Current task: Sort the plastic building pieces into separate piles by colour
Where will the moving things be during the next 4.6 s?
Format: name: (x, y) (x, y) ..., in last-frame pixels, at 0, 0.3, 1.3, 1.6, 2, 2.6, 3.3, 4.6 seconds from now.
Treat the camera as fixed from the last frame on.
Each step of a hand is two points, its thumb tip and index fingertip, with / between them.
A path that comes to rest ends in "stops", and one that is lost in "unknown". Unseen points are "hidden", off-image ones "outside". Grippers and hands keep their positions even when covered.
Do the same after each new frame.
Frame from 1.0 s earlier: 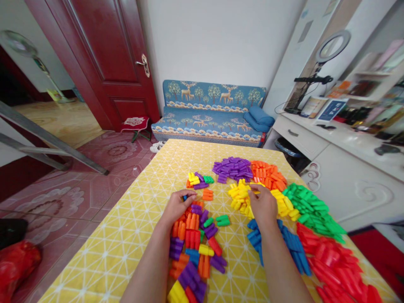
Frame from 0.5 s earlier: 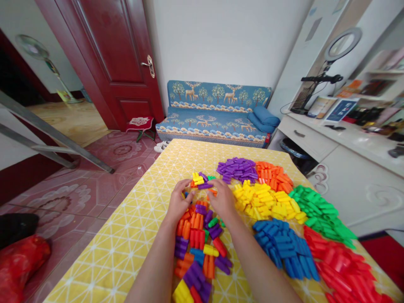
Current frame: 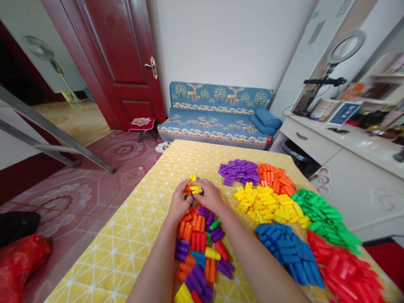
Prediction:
yellow building piece: (196, 190) (204, 185) (284, 197) (282, 197) hidden hidden hidden hidden
small yellow building piece: (193, 178) (193, 178) (193, 178) (193, 178) (193, 178) (192, 181) (217, 183) hidden
left hand: (190, 196)/(192, 180) (193, 197)/(198, 186) (196, 196)/(199, 189) (196, 197)/(200, 189) (196, 196)/(199, 189) stops
right hand: (195, 194)/(192, 185) (204, 188)/(200, 186) (283, 199)/(287, 198) (281, 200)/(285, 199) (253, 197)/(251, 195) (196, 184)/(189, 178) (217, 187)/(217, 177) (210, 203)/(207, 194)

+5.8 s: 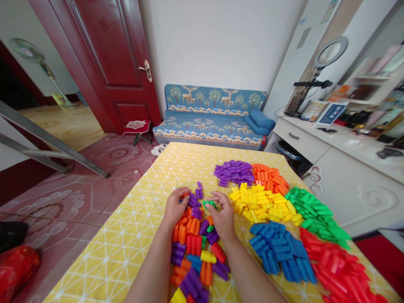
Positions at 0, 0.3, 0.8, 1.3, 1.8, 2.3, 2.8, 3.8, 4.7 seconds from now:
green building piece: (210, 205) (205, 205) (210, 199) (302, 192) (302, 196) hidden hidden hidden hidden
orange building piece: (210, 220) (210, 220) (210, 220) (210, 220) (210, 220) (210, 220) (206, 209) (240, 177) (273, 172)
right hand: (209, 204)/(212, 194) (207, 205)/(207, 198) (217, 200)/(215, 195) (305, 190)/(306, 189) (303, 197)/(307, 197) (244, 217)/(238, 209) (207, 212)/(205, 208) (242, 179)/(244, 175) (274, 170)/(276, 168)

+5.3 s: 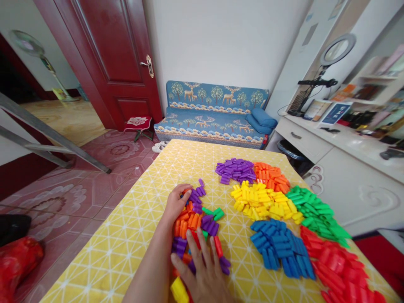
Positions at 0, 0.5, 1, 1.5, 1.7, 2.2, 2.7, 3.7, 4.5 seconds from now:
red building piece: (199, 218) (201, 203) stops
heap of mixed-colour building pieces: (196, 236) (200, 213) stops
right hand: (181, 283)/(174, 256) (188, 227)/(194, 204) stops

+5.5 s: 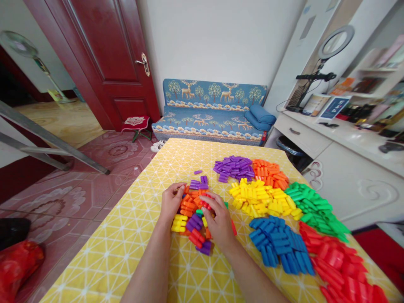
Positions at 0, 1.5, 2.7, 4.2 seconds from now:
red building piece: (206, 204) (339, 243) hidden hidden
orange building piece: (187, 211) (187, 211) (185, 209) (274, 165)
right hand: (206, 207)/(200, 197) (338, 235)/(337, 233) (187, 216)/(187, 203) (276, 166)/(275, 160)

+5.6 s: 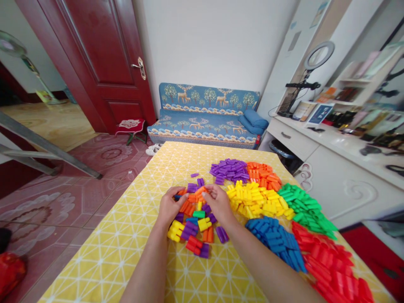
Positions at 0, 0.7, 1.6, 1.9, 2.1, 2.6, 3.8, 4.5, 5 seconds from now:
green two-peg building piece: (219, 208) (219, 208) (219, 208) (219, 208) (217, 208) (282, 186) hidden hidden hidden
small green building piece: (212, 198) (212, 198) (212, 198) (212, 198) (212, 198) (212, 198) hidden (214, 224) (319, 190)
orange building piece: (200, 193) (278, 168) hidden hidden hidden hidden hidden hidden hidden
right hand: (205, 192)/(205, 188) (277, 168)/(280, 166) (247, 172)/(244, 169) (219, 209)/(217, 202) (219, 212)/(216, 203) (278, 187)/(280, 186) (214, 204)/(205, 196) (218, 225)/(212, 217) (316, 191)/(318, 187)

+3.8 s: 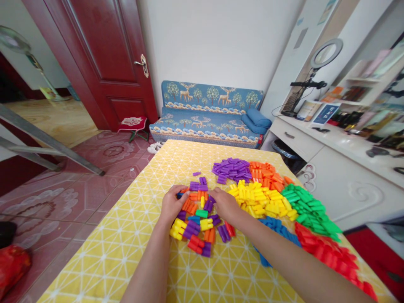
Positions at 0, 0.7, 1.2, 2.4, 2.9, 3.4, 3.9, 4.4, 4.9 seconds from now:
small green building piece: hidden (217, 223) (324, 191) hidden hidden hidden hidden hidden hidden
right hand: (216, 203)/(207, 195) (220, 224)/(215, 216) (320, 192)/(323, 189) (317, 197)/(317, 196) (321, 198)/(321, 198) (267, 195)/(264, 193) (201, 209)/(197, 201) (199, 210)/(196, 204) (197, 216)/(196, 207)

